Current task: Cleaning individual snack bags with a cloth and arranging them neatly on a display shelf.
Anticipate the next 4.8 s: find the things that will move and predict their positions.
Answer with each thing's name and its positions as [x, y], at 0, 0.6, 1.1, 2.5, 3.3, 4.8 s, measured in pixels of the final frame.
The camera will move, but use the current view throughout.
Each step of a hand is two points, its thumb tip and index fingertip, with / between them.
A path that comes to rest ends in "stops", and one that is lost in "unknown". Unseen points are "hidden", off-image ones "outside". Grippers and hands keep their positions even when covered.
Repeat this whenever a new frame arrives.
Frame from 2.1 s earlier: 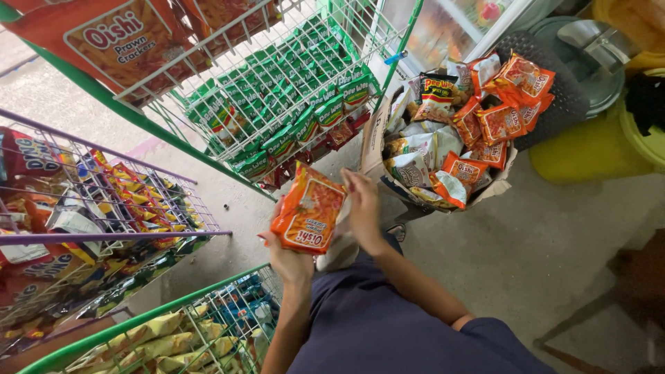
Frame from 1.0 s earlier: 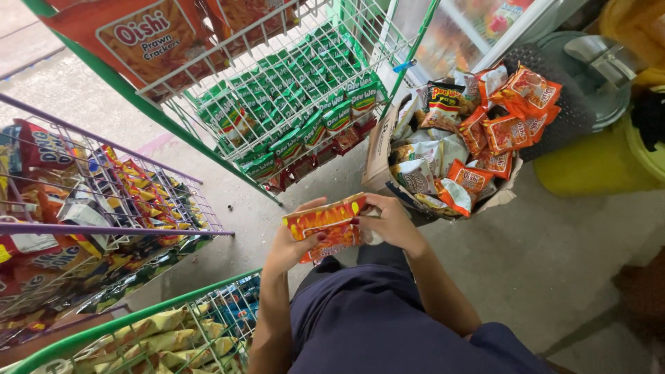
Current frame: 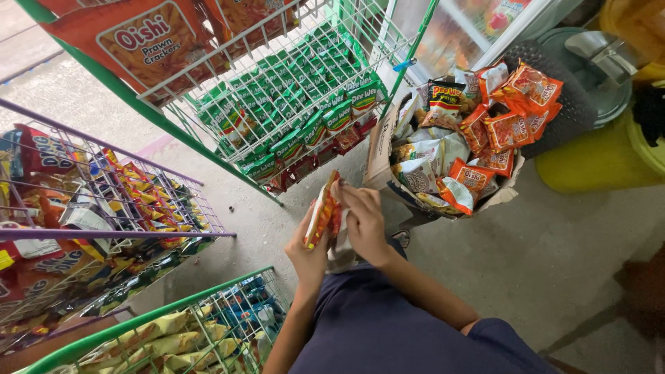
beige and brown striped cloth: [343, 237] [344, 230] [355, 208] [342, 217] [350, 216] [389, 205]
left hand: [332, 226]/[315, 205] [333, 224]/[313, 200] [304, 212]/[317, 211] [296, 220]/[301, 191] [287, 224]/[301, 196] [299, 205]/[314, 202]
right hand: [353, 204]/[337, 189] [346, 206]/[335, 181] [332, 221]/[325, 200] [315, 250]/[315, 208] [312, 266]/[309, 229] [353, 226]/[354, 215]

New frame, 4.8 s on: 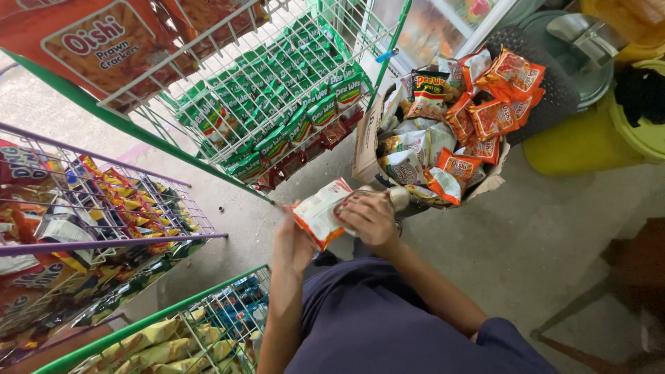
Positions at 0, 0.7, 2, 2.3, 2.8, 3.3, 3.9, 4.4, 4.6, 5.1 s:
orange Oishi prawn cracker bag: [324, 213] [316, 194] [306, 209] [308, 207] [309, 208] [307, 208] [301, 208] [303, 205] [303, 207] [306, 200]
beige and brown striped cloth: [376, 202] [347, 209] [337, 237] [326, 236] [327, 227] [333, 222] [330, 227] [322, 234] [331, 230] [322, 243]
left hand: [285, 205]/[302, 201] [323, 223]/[306, 203] [285, 229]/[291, 223] [287, 227]/[291, 222] [282, 230]/[290, 222] [280, 230]/[287, 221] [280, 231]/[284, 225] [283, 228]/[289, 222] [280, 226]/[287, 219] [273, 214]/[293, 202]
right hand: [341, 224]/[341, 213] [317, 239]/[308, 208] [334, 217]/[328, 193] [322, 236]/[318, 225] [317, 233]/[313, 225] [320, 220]/[316, 216] [319, 218]/[315, 215] [315, 236]/[310, 233] [320, 226]/[314, 224] [307, 229]/[305, 227]

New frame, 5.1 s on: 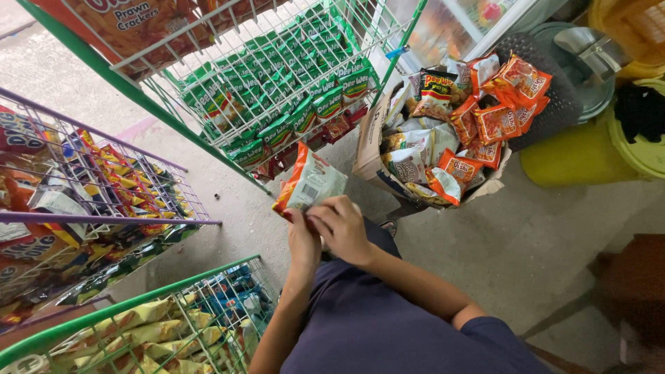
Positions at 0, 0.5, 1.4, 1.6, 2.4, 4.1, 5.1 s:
orange Oishi prawn cracker bag: [310, 187] [296, 188] [320, 210] [320, 213] [333, 203] [424, 185] outside
beige and brown striped cloth: [324, 231] [327, 247] [349, 244] [359, 237] [349, 210] [414, 156] [414, 156]
left hand: [277, 199]/[296, 188] [253, 208]/[283, 191] [311, 217]/[304, 205] [307, 219]/[304, 209] [340, 226]/[325, 197] [395, 178]/[433, 179] outside
right hand: [310, 217]/[308, 214] [325, 223]/[319, 224] [354, 181]/[342, 183] [352, 181]/[341, 183] [351, 168]/[344, 161] [449, 190]/[412, 157] outside

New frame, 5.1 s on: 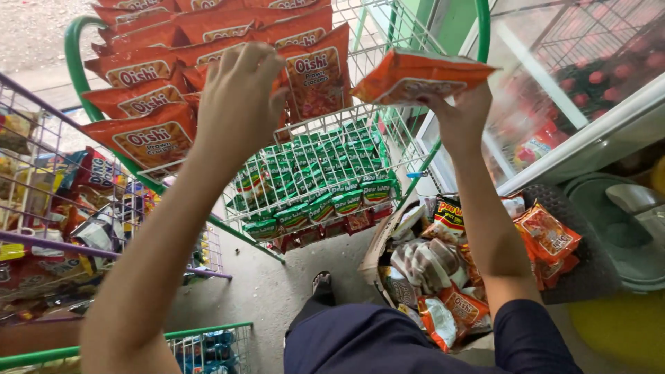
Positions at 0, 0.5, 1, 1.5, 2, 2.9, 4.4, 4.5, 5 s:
orange Oishi prawn cracker bag: [421, 81] [350, 51] [343, 64] [337, 75] [341, 75] [336, 65] [341, 63] [342, 61] [370, 70]
left hand: [283, 86]/[284, 63] [292, 39]/[297, 31] [288, 48]/[310, 39] [313, 56]/[313, 34] [337, 60]/[331, 35] [324, 72]/[326, 35] [302, 50]/[304, 49] [305, 47]/[306, 48] [365, 54]/[364, 41]
right hand: [421, 100]/[447, 64] [359, 67]/[370, 39] [346, 78]/[360, 54] [345, 93]/[353, 73] [346, 91]/[354, 74] [332, 82]/[336, 33] [367, 28]/[372, 30] [369, 39]/[377, 30] [368, 91]/[360, 76]

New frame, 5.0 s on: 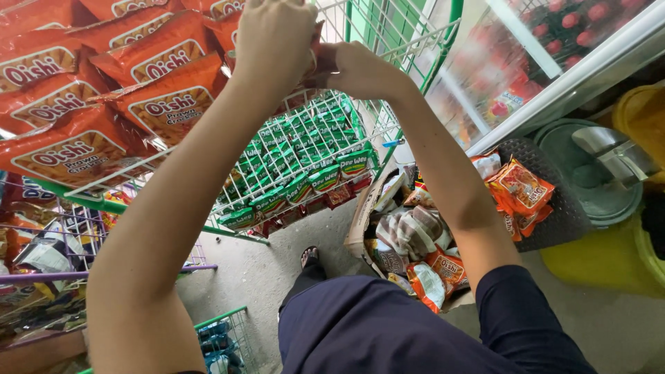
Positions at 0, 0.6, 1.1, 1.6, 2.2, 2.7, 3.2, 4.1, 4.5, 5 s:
orange Oishi prawn cracker bag: [312, 64] [290, 74] [285, 73] [289, 80] [289, 77] [281, 73] [284, 65] [284, 70] stops
left hand: [305, 41]/[302, 25] [260, 77]/[255, 56] [242, 146]/[241, 126] [239, 135]/[247, 126] [242, 139]/[245, 121] [258, 91]/[243, 45] [243, 79]/[249, 58] [237, 59]/[237, 45] [238, 44]/[245, 47] [257, 127]/[266, 112]
right hand: [316, 86]/[304, 68] [345, 29]/[332, 23] outside/[299, 13] [328, 15]/[288, 26] [325, 13]/[320, 8] [331, 88]/[321, 58] [320, 90]/[321, 73] [312, 92]/[314, 67] [319, 78]/[317, 68] [357, 14]/[345, 22]

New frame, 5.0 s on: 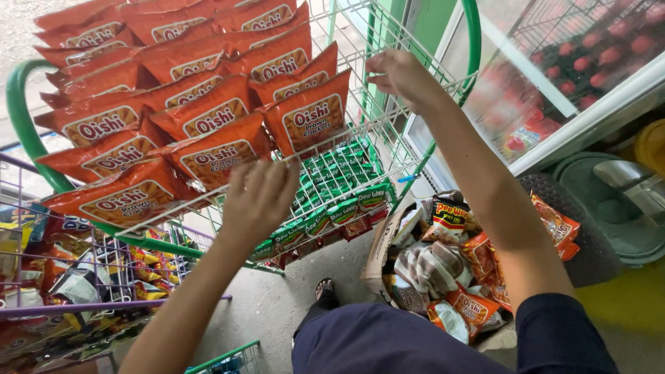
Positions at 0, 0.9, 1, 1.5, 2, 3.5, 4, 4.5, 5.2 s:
orange Oishi prawn cracker bag: [310, 116] [309, 120] [312, 119] [324, 120] [324, 120] hidden hidden hidden hidden
beige and brown striped cloth: [432, 268] [432, 268] [432, 268] [432, 268] [432, 268] [432, 268] [414, 270] [408, 272] [477, 307]
orange Oishi prawn cracker bag: [449, 322] [449, 322] [449, 322] [449, 322] [449, 322] [449, 322] [449, 322] [449, 322] [446, 341]
left hand: [282, 165]/[292, 151] [281, 166]/[287, 158] [281, 164]/[286, 157] [302, 167]/[305, 159] [296, 165]/[300, 157] [413, 309]/[411, 287] [408, 326]/[416, 311] [402, 321]/[396, 316] [415, 322]/[407, 320]
right hand: [377, 60]/[365, 66] [343, 60]/[315, 80] [350, 49]/[325, 69] outside outside outside [414, 293]/[433, 285] [421, 283]/[423, 286] [494, 319]/[490, 311]

